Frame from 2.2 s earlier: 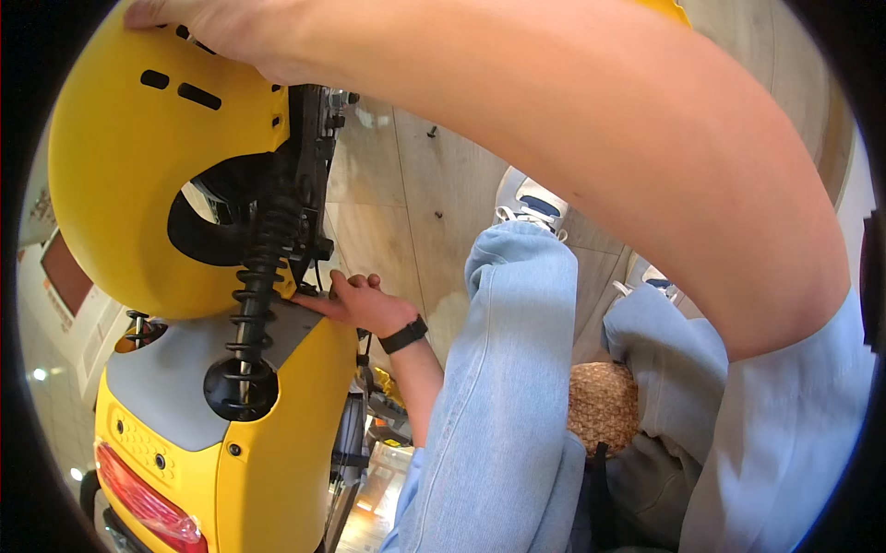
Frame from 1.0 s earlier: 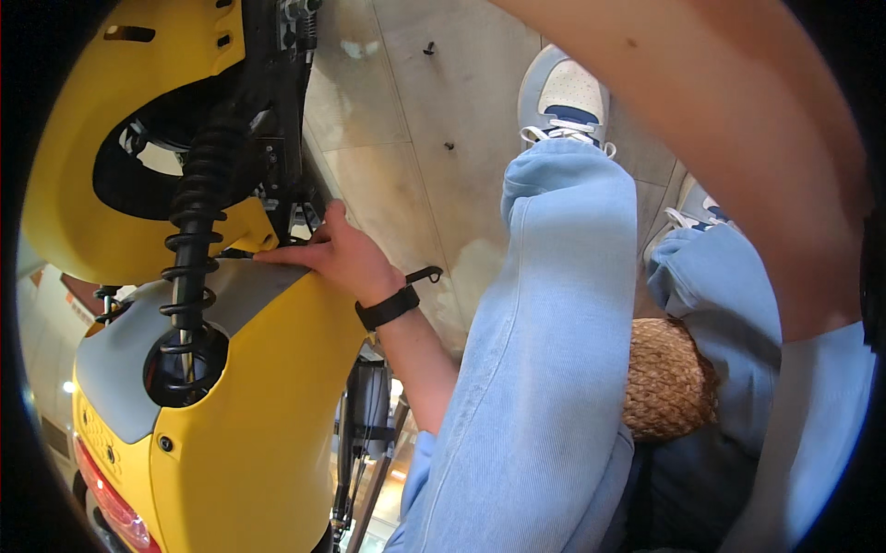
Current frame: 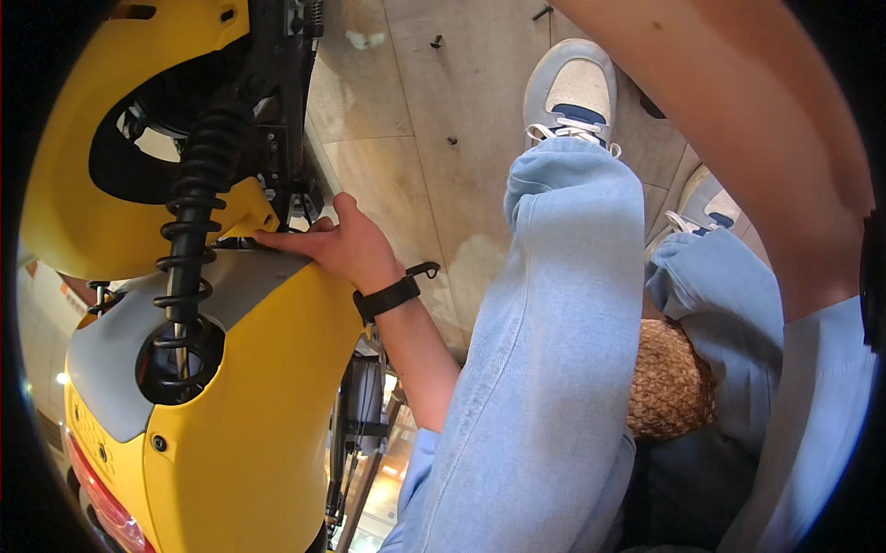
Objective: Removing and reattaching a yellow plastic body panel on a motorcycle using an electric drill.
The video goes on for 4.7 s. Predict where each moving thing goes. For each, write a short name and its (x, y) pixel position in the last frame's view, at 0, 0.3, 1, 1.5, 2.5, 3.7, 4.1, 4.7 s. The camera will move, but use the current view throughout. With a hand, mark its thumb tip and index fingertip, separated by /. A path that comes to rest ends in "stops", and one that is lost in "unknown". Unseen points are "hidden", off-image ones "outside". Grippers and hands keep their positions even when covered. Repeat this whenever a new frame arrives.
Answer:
black and red cordless drill: hidden hidden hidden hidden (649, 106) (660, 65) (695, 76) (659, 250)
left hand: (341, 198)/(258, 238) (330, 198)/(250, 244) (341, 204)/(262, 241) (330, 185)/(246, 233) (323, 196)/(253, 235) (346, 185)/(270, 227) (431, 197)/(418, 176) (390, 202)/(388, 146)

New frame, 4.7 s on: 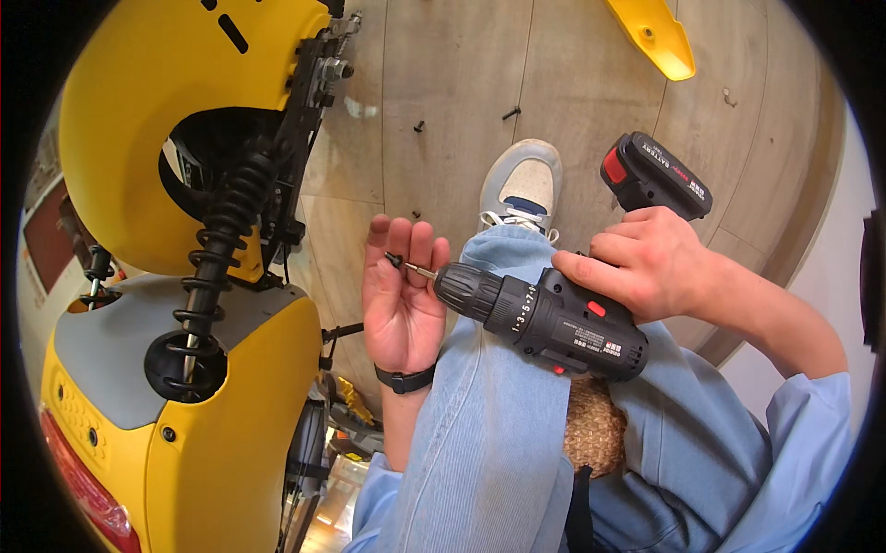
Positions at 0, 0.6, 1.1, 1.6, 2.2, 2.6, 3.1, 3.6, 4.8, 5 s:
black and red cordless drill: (579, 315) (577, 315) (574, 318) (569, 318) (541, 317) (418, 307) (382, 308) stops
small black screw: (395, 260) (405, 262) (400, 270) (402, 269) (364, 270) (297, 272) (273, 276) (269, 274) (275, 279) (280, 278)
left hand: (368, 267)/(372, 221) (382, 267)/(394, 239) (374, 272)/(385, 253) (375, 267)/(384, 255) (342, 281)/(361, 259) (292, 282)/(303, 265) (286, 289)/(288, 260) (282, 292)/(268, 268) (285, 296)/(298, 257) (301, 331)/(317, 279)
right hand: (595, 290)/(565, 262) (596, 285)/(568, 264) (595, 291)/(565, 273) (588, 289)/(560, 269) (563, 287)/(544, 268) (473, 283)/(443, 265) (415, 285)/(385, 264) (413, 285)/(379, 261) (418, 286)/(384, 264) (418, 286)/(387, 263)

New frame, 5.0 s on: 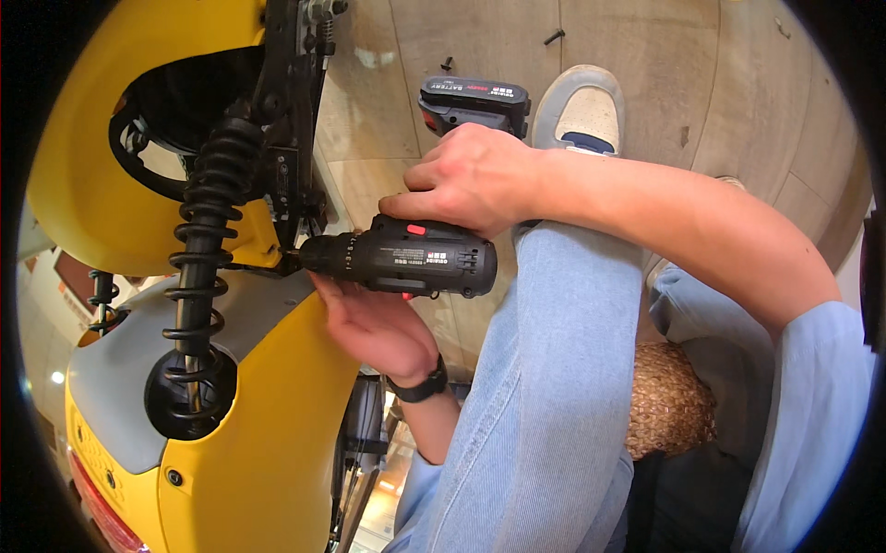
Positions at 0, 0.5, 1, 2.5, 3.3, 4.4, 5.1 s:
black and red cordless drill: (415, 249) (423, 252) (425, 257) (433, 244) (437, 239) (537, 198) (505, 239)
small black screw: (287, 253) (291, 253) hidden (297, 241) (285, 231) (312, 173) (316, 235)
left hand: (319, 301)/(329, 243) (281, 307)/(235, 263) (305, 225)/(227, 227) (308, 268)/(284, 239) (298, 254)/(294, 233) (286, 243)/(283, 220) (283, 247)/(291, 232)
right hand: (442, 224)/(398, 207) (447, 224)/(406, 207) (449, 235)/(408, 218) (457, 221)/(414, 202) (461, 215)/(417, 194) (546, 176)/(502, 142) (521, 207)/(478, 186)

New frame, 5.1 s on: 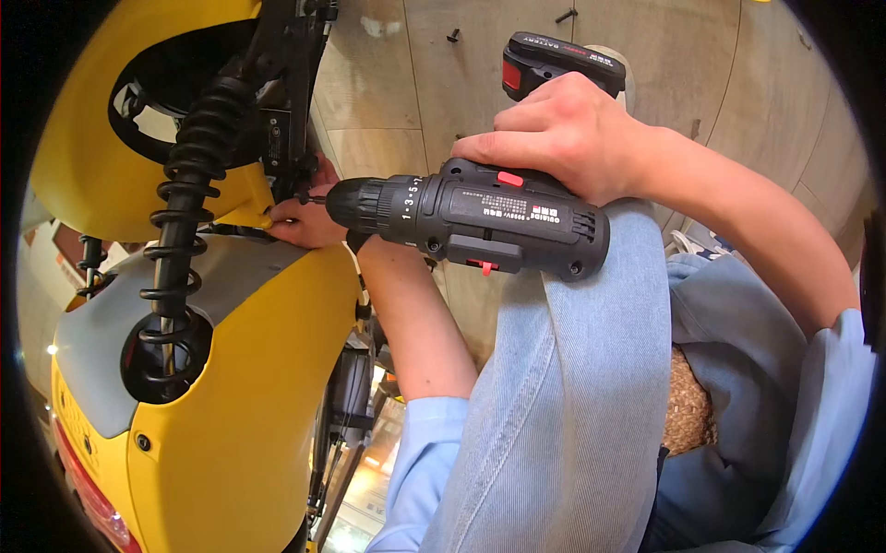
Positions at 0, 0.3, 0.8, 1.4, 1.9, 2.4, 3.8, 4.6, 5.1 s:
black and red cordless drill: (498, 207) (482, 214) (428, 201) (422, 201) (453, 187) (455, 185) (452, 184) (411, 201) (404, 206)
small black screw: (303, 198) (299, 209) (283, 208) (270, 216) (290, 188) hidden hidden (278, 212) (273, 208)
left hand: (271, 215)/(280, 200) (272, 219)/(287, 194) (271, 222)/(297, 183) (267, 238)/(299, 180) (238, 237)/(266, 168) (260, 219)/(274, 186) (256, 223)/(265, 175) (297, 211)/(307, 178) (334, 196)/(327, 180)
right hand: (516, 176)/(472, 152) (499, 183)/(455, 159) (451, 169)/(405, 153) (443, 163)/(394, 151) (472, 158)/(425, 137) (473, 159)/(425, 134) (472, 152)/(424, 132) (438, 168)/(390, 157) (433, 178)/(384, 162)

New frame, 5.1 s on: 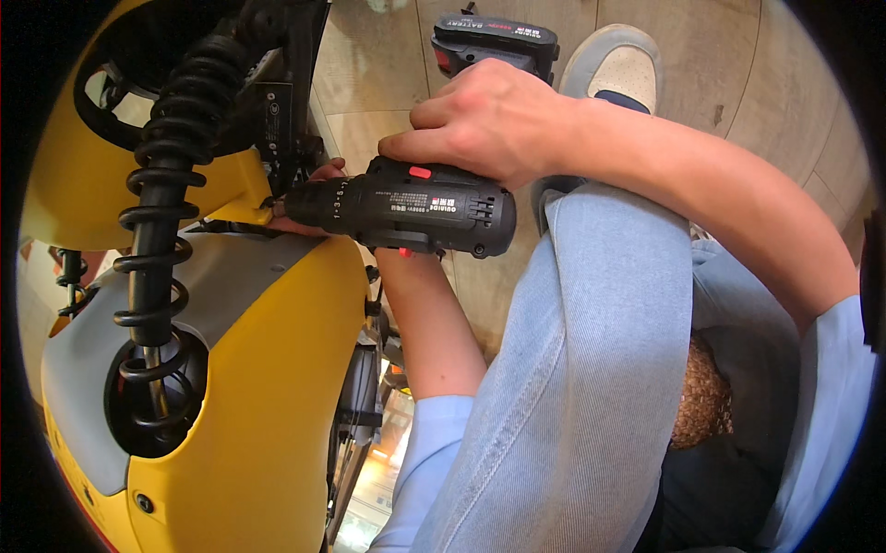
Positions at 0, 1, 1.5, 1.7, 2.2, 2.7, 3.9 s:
black and red cordless drill: (421, 198) (420, 205) (424, 210) stops
left hand: (337, 187)/(328, 170) (312, 213)/(316, 185) (313, 227)/(333, 174) (313, 219)/(330, 179) (321, 213)/(332, 183) (316, 218)/(336, 182) (311, 215)/(337, 177)
right hand: (454, 166)/(399, 148) (449, 173)/(398, 154) (443, 177)/(400, 159) (439, 176)/(399, 165) (437, 180)/(410, 167) stops

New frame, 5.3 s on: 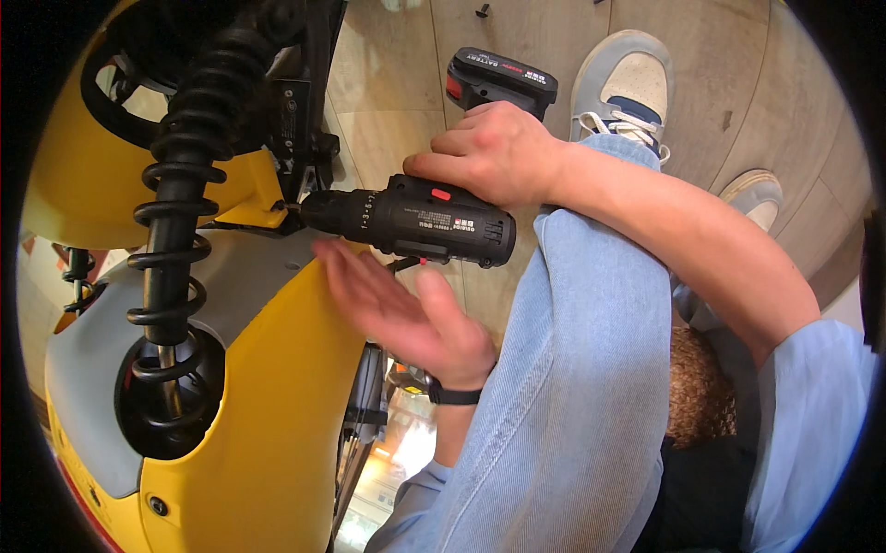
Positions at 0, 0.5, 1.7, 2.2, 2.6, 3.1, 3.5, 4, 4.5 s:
black and red cordless drill: (436, 214) (460, 222) (432, 214) (431, 224) (435, 223) (435, 223) (437, 215) (434, 212) (429, 219)
left hand: (419, 264)/(335, 244) (368, 143)/(314, 156) (381, 238)/(327, 200) (374, 211)/(325, 192) (375, 204)/(335, 191) (373, 204)/(318, 199) (377, 225)/(363, 198) (362, 219)/(387, 189) (364, 220)/(384, 198)

